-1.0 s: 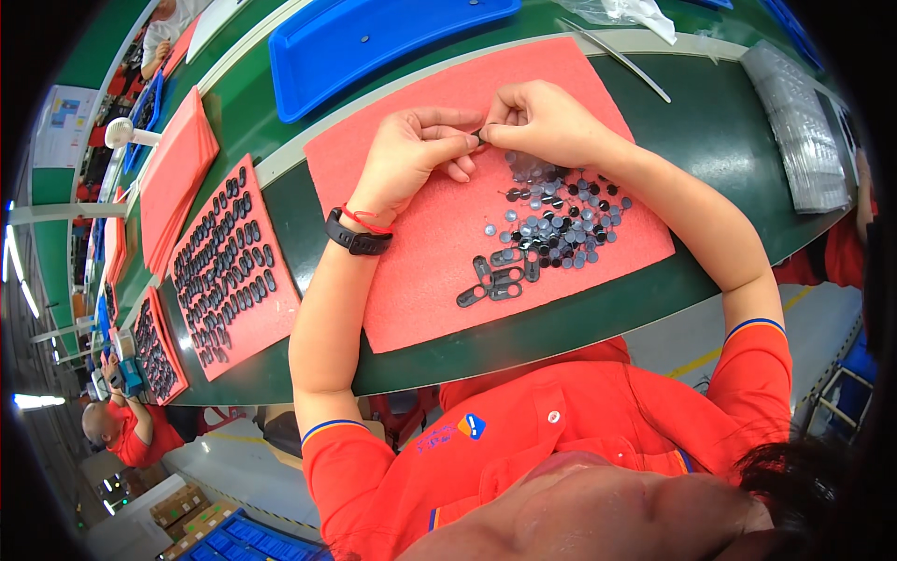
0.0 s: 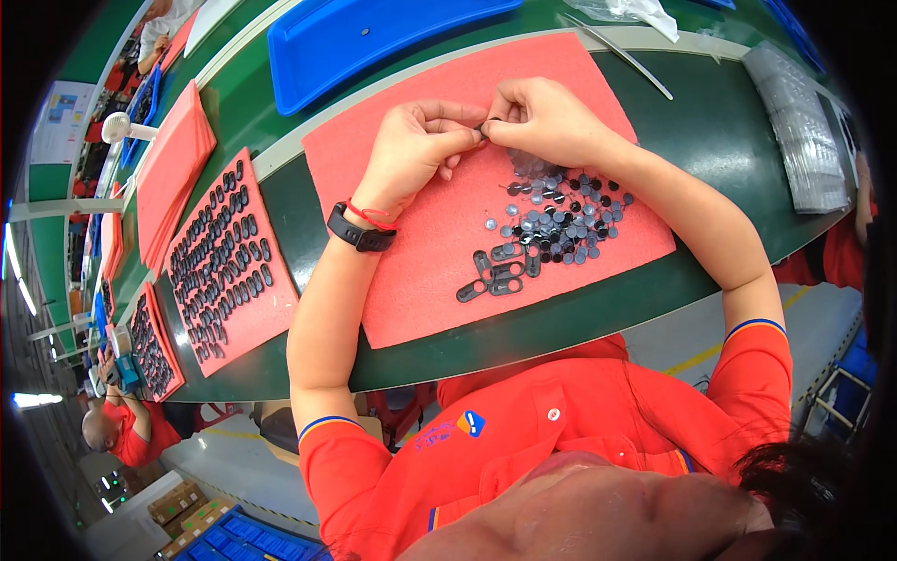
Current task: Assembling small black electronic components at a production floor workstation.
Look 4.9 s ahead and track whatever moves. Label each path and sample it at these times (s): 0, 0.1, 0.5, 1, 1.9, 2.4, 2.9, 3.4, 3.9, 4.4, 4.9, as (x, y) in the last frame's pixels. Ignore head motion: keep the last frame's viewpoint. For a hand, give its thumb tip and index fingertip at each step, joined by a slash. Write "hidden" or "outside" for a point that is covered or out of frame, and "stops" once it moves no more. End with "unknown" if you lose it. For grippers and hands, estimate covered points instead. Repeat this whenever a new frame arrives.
black oval plastic frame: (479, 132) (478, 127) (476, 123) (466, 114) (231, 326) hidden hidden hidden hidden hidden hidden
black oval plastic frame: hidden hidden hidden hidden hidden hidden hidden hidden (434, 106) (448, 108) (460, 110)
left hand: (473, 134)/(476, 117) (472, 131)/(475, 112) (473, 124)/(475, 106) (448, 120)/(455, 110) (226, 320)/(223, 315) (369, 217)/(365, 203) (464, 264)/(476, 243) (440, 164)/(448, 139) (436, 109)/(441, 101) (437, 110)/(438, 103) (446, 117)/(453, 104)
right hand: (495, 127)/(503, 124) (493, 121)/(500, 122) (492, 120)/(499, 119) (486, 101)/(488, 106) (499, 110)/(506, 116) (493, 123)/(493, 118) (478, 208)/(473, 195) (468, 216)/(467, 202) (464, 186)/(455, 183) (472, 125)/(469, 120) (478, 115)/(470, 100)

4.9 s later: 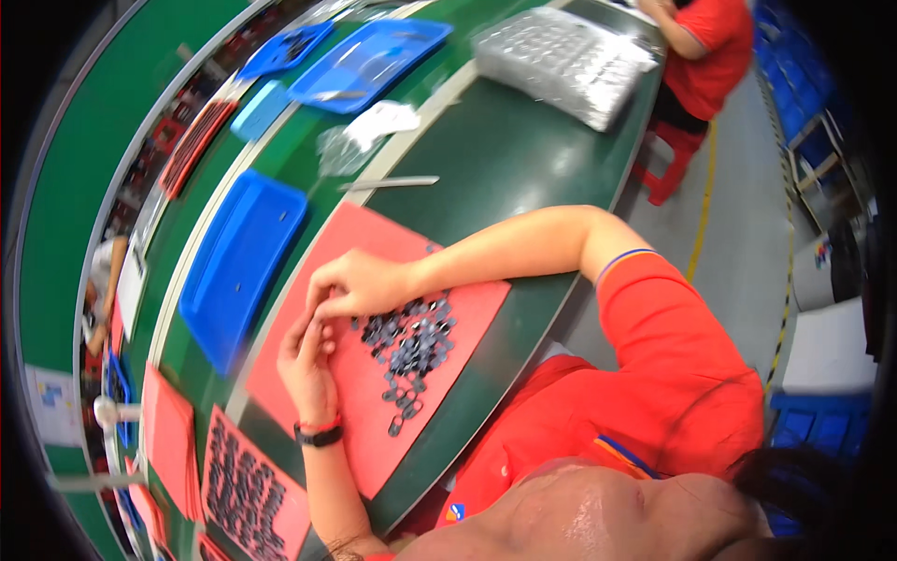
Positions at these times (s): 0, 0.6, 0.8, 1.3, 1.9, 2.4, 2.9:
right hand: (324, 314)/(316, 305) (331, 297)/(330, 291) (329, 296)/(330, 290) (327, 300)/(329, 297) (330, 298)/(329, 291) (332, 298)/(334, 293) (335, 301)/(341, 296)

